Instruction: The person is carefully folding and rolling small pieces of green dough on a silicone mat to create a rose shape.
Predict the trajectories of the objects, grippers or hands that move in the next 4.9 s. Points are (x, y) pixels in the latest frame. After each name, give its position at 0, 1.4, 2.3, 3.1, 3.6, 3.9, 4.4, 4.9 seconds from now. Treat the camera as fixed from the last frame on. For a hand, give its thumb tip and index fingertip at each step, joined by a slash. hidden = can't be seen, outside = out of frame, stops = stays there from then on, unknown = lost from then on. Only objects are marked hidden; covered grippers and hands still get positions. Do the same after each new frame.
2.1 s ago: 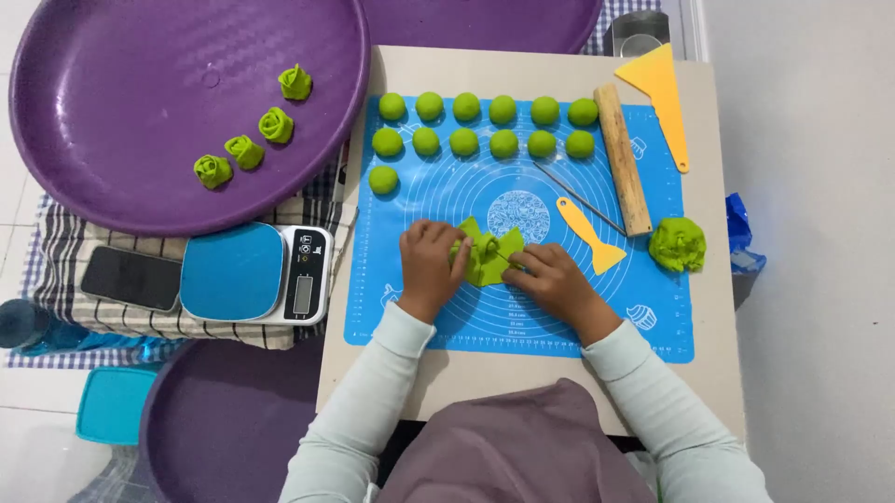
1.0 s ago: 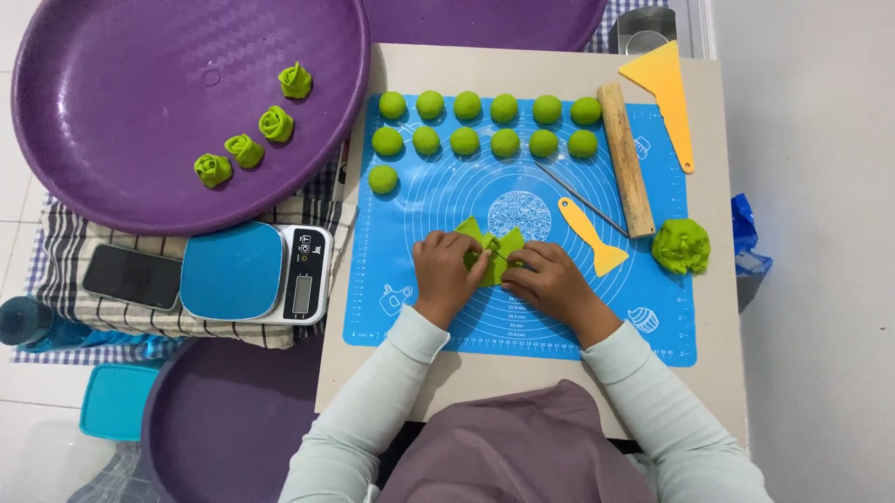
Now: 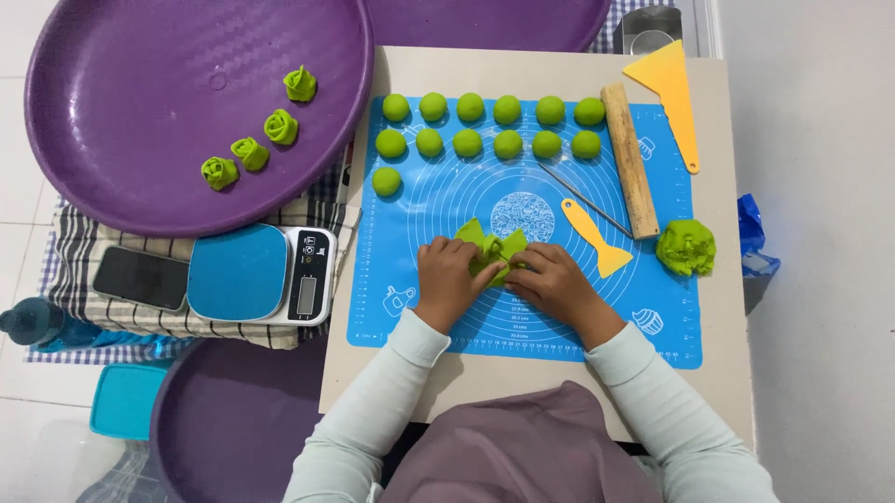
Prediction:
left hand: (498, 262)/(478, 261) (487, 256)/(471, 266) (491, 281)/(485, 267) (498, 281)/(488, 267) (488, 269)/(486, 262) (493, 273)/(493, 264) stops
right hand: (508, 282)/(510, 278) (505, 273)/(511, 272) (504, 262)/(507, 261) (503, 262)/(507, 263) (502, 263)/(511, 258) (503, 264)/(514, 261) (501, 262)/(511, 260) (499, 260)/(504, 261)

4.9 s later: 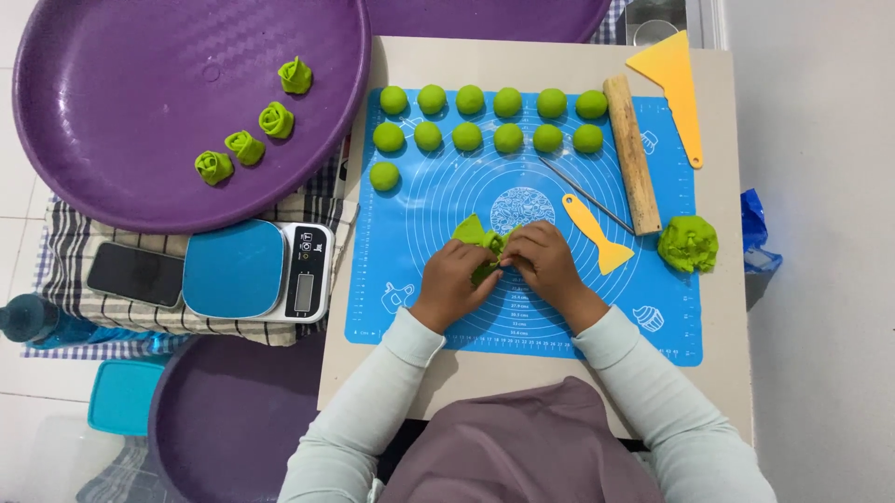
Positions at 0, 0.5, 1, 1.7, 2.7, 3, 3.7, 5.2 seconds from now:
left hand: (497, 270)/(494, 261) (492, 269)/(491, 261) (489, 266)/(490, 262) (489, 267)/(488, 260) (483, 267)/(482, 259) (497, 279)/(485, 264) (482, 267)/(478, 266) (467, 250)/(470, 244)

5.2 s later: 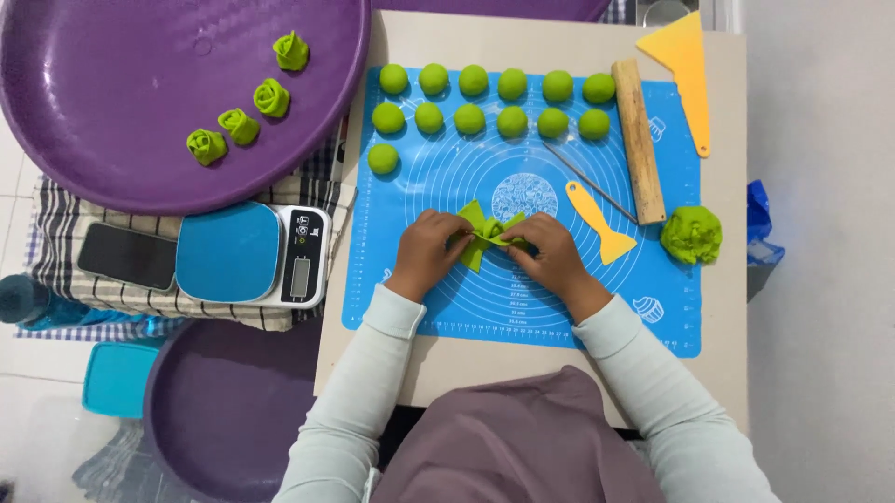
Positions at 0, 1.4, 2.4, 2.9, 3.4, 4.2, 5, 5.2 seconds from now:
left hand: (468, 237)/(471, 230) (476, 238)/(483, 227) (478, 238)/(485, 224) (477, 242)/(486, 222) (471, 238)/(480, 218) (481, 244)/(489, 233) stops
right hand: (503, 242)/(500, 236) (511, 233)/(506, 229) (513, 228)/(505, 225) (510, 233)/(503, 231) (517, 230)/(505, 227) (498, 239)/(497, 232) stops

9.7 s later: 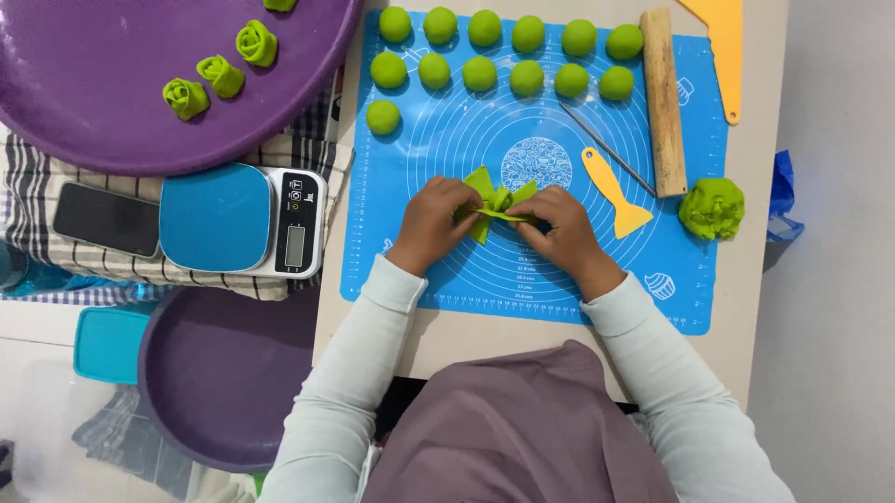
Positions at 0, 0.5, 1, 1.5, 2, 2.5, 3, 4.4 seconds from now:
right hand: (511, 220)/(507, 213) (514, 214)/(512, 208) (515, 215)/(513, 208) (519, 212)/(516, 203) (525, 208)/(519, 202) (527, 211)/(520, 205) (525, 209)/(518, 205) (534, 213)/(522, 216)

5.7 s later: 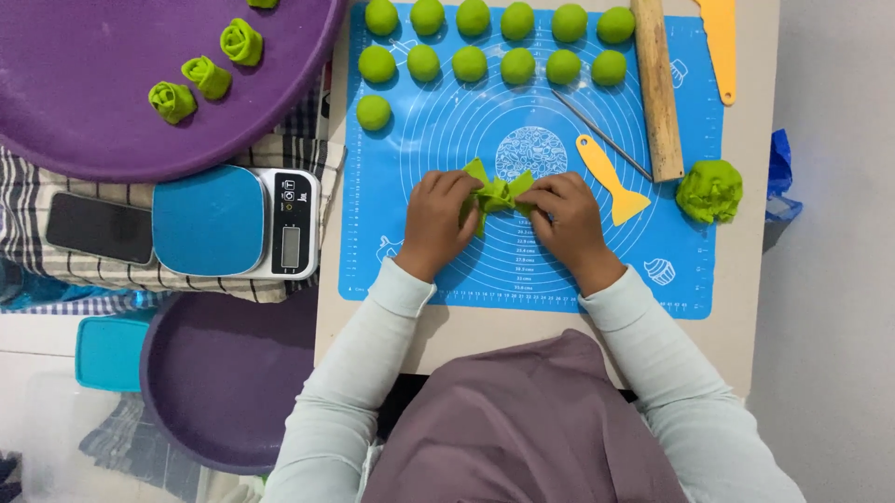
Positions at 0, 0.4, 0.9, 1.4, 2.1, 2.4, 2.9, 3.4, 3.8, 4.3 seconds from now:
right hand: (532, 197)/(518, 200) (510, 207)/(514, 198) (503, 201)/(501, 198) (503, 201)/(499, 203) (507, 204)/(507, 199) (506, 203)/(507, 197) (505, 203)/(508, 194) (504, 203)/(509, 195) (515, 205)/(516, 198) (516, 205)/(515, 198)

